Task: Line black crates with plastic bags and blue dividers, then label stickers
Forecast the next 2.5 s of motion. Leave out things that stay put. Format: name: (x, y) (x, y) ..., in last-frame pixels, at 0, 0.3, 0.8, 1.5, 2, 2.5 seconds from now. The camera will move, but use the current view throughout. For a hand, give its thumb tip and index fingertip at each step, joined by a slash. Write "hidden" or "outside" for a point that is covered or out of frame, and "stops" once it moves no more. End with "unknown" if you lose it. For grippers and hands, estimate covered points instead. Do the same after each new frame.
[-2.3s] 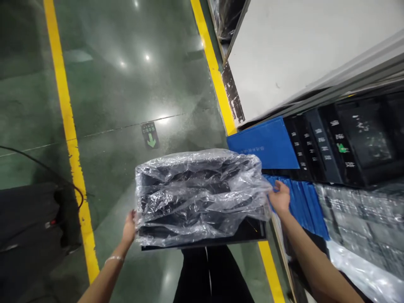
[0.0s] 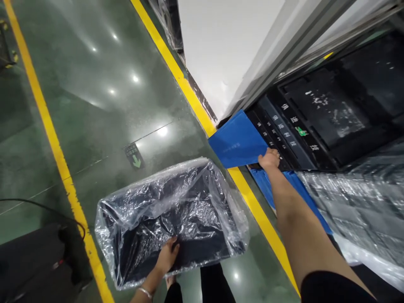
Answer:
clear plastic bag: (172, 221) (171, 221) (173, 219) (163, 227) stops
blue divider sheet: (239, 141) (238, 141) (243, 142) (175, 221) (179, 205) (185, 202)
left hand: (176, 244)/(178, 238) (170, 246)/(170, 239) (160, 248)/(162, 240) (131, 252)/(130, 238) (155, 232)/(155, 205) (166, 205)/(163, 189)
right hand: (260, 155)/(268, 150) (256, 156)/(265, 151) (279, 172)/(282, 169) (219, 221)/(221, 220) (205, 217)/(195, 190) (205, 216)/(194, 198)

